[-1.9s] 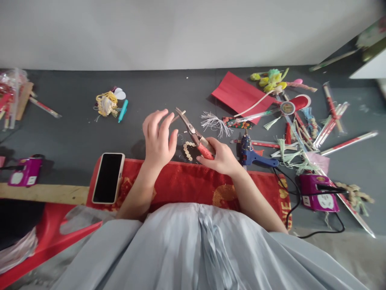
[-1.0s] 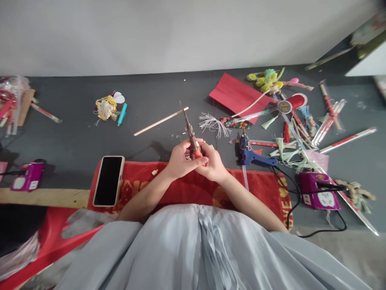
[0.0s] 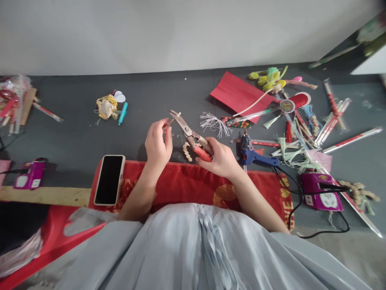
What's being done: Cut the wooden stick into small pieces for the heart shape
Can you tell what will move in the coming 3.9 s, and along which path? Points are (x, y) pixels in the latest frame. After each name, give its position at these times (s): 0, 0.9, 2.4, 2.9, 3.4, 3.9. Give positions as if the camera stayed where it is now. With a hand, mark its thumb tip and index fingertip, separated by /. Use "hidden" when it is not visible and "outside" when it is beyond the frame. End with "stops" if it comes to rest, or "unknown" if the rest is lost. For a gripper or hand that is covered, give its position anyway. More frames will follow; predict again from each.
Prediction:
red-handled pruning shears: (193, 138) (192, 146) (194, 140) (193, 139) (198, 134) (189, 141)
thin wooden stick: (168, 123) (165, 134) (166, 116) (165, 120) (172, 116) (169, 127)
left hand: (169, 130)/(169, 121) (168, 132)/(170, 136) (208, 165)/(203, 146) (206, 162)/(202, 143) (195, 144)/(196, 138) (168, 131)/(172, 126)
right hand: (198, 159)/(203, 150) (200, 165)/(198, 148) (188, 166)/(190, 148) (191, 164)/(192, 153) (194, 157)/(200, 146) (198, 162)/(199, 149)

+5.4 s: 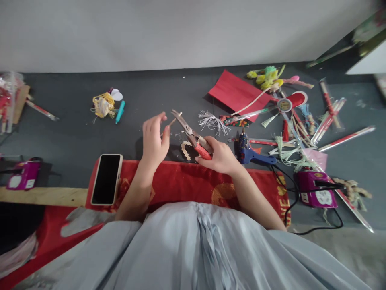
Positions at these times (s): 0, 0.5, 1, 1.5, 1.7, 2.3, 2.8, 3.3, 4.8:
red-handled pruning shears: (192, 136) (197, 134) (195, 135) (195, 135) (196, 135) (187, 138) (189, 143) (190, 144) (195, 135)
thin wooden stick: (171, 123) (169, 111) (166, 117) (165, 119) (167, 115) (166, 126) (165, 131) (167, 132) (166, 119)
left hand: (170, 126)/(168, 119) (208, 154)/(203, 138) (209, 164)/(204, 140) (207, 163)/(204, 140) (207, 161)/(205, 138) (165, 130)/(167, 124) (164, 131)/(170, 134) (168, 131)/(174, 134) (209, 163)/(203, 139)
right hand: (196, 159)/(204, 149) (190, 159)/(193, 147) (189, 161)/(192, 149) (190, 161)/(193, 151) (190, 160)/(193, 147) (196, 161)/(197, 145) (199, 165)/(196, 146) (201, 164)/(198, 148) (191, 162)/(197, 152)

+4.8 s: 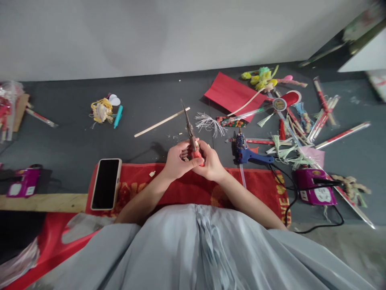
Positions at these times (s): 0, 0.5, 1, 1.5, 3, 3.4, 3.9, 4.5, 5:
red-handled pruning shears: (192, 137) (192, 137) (194, 133) (185, 142) (205, 128) (198, 135) (188, 138) stops
thin wooden stick: (162, 122) (161, 123) (168, 117) (164, 129) (177, 113) (169, 111) (159, 122) (159, 124) (166, 124)
left hand: (206, 165)/(200, 140) (205, 164)/(200, 141) (192, 147)/(188, 139) (163, 132)/(165, 130) (165, 132)/(164, 123) (198, 151)/(195, 137) (205, 163)/(200, 144) (204, 159)/(199, 144) (167, 136)/(164, 127)
right hand: (189, 164)/(194, 154) (189, 164)/(194, 154) (192, 157)/(199, 145) (194, 164)/(195, 150) (202, 151)/(209, 140) (191, 158)/(195, 146) (188, 165)/(188, 151) (188, 165)/(187, 151) (190, 162)/(195, 147)

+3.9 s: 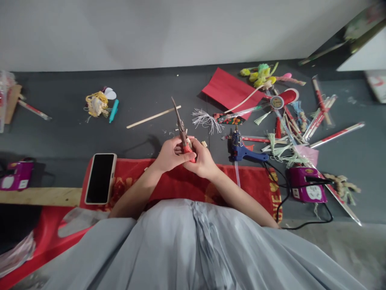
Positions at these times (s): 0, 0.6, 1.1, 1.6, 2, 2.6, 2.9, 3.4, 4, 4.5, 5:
red-handled pruning shears: (183, 134) (183, 134) (181, 135) (178, 142) (181, 142) (181, 142) (183, 134) (188, 134) stops
thin wooden stick: (154, 117) (153, 119) (161, 118) (157, 128) (156, 131) (156, 131) (160, 121) (160, 113) (157, 118) stops
left hand: (198, 159)/(195, 140) (198, 155)/(194, 140) (162, 131)/(159, 121) (153, 128)/(158, 130) (157, 129)/(163, 133) (163, 129)/(164, 134) (161, 127)/(160, 119) (199, 157)/(196, 138) (201, 162)/(196, 140) stops
right hand: (183, 161)/(183, 147) (182, 161)/(182, 147) (185, 158)/(190, 143) (185, 165)/(187, 147) (190, 163)/(189, 145) (191, 162)/(192, 150) (184, 158)/(190, 146) (183, 160)/(186, 145) (184, 162)/(184, 149) stops

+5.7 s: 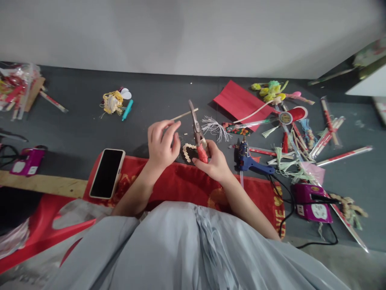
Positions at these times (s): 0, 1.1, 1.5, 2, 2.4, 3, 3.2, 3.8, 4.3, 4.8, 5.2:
red-handled pruning shears: (199, 135) (190, 146) (192, 148) (193, 146) (192, 147) (194, 138) (202, 135) (196, 139) (196, 139) (202, 133) (192, 141)
thin wooden stick: (180, 117) (170, 133) (171, 135) (169, 133) (169, 135) (176, 124) (180, 115) (171, 122) (171, 123) (182, 114) (175, 129)
left hand: (176, 135)/(179, 124) (167, 132)/(173, 136) (170, 133)/(176, 139) (174, 131)/(176, 140) (175, 134)/(177, 137) (174, 130)/(175, 122) (189, 140)/(185, 141) (211, 167)/(205, 145) (210, 168)/(206, 146) (199, 147)/(195, 135) (172, 132)/(175, 127)
right hand: (193, 160)/(201, 149) (196, 167)/(196, 148) (197, 168)/(196, 147) (200, 166)/(198, 147) (200, 166)/(198, 149) (194, 161)/(200, 151) (193, 155)/(200, 150) (191, 165)/(194, 152) (191, 164)/(194, 152) (197, 157)/(204, 144) (198, 162)/(201, 145)

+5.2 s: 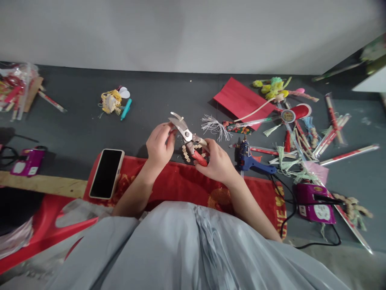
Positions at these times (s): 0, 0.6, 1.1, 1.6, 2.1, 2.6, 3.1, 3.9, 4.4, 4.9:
red-handled pruning shears: (191, 141) (191, 148) (194, 149) (193, 148) (196, 137) (193, 139) (192, 139) (192, 137) (189, 146) (194, 147)
thin wooden stick: (173, 129) (169, 136) (169, 137) (168, 135) (178, 120) (169, 123) (167, 125) (173, 123) (168, 133) (169, 135)
left hand: (171, 132)/(174, 127) (167, 135)/(172, 140) (174, 136)/(178, 139) (177, 138)/(175, 143) (176, 132)/(176, 125) (210, 156)/(202, 142) (209, 158)/(201, 144) (176, 136)/(176, 132) (164, 132)/(169, 135) (174, 133)/(173, 136)
right hand: (197, 162)/(200, 145) (202, 166)/(200, 146) (206, 166)/(201, 146) (203, 166)/(202, 151) (195, 159)/(201, 148) (192, 162)/(193, 152) (192, 163)/(193, 152) (194, 160)/(200, 144) (196, 166)/(196, 146) (204, 165)/(200, 145)

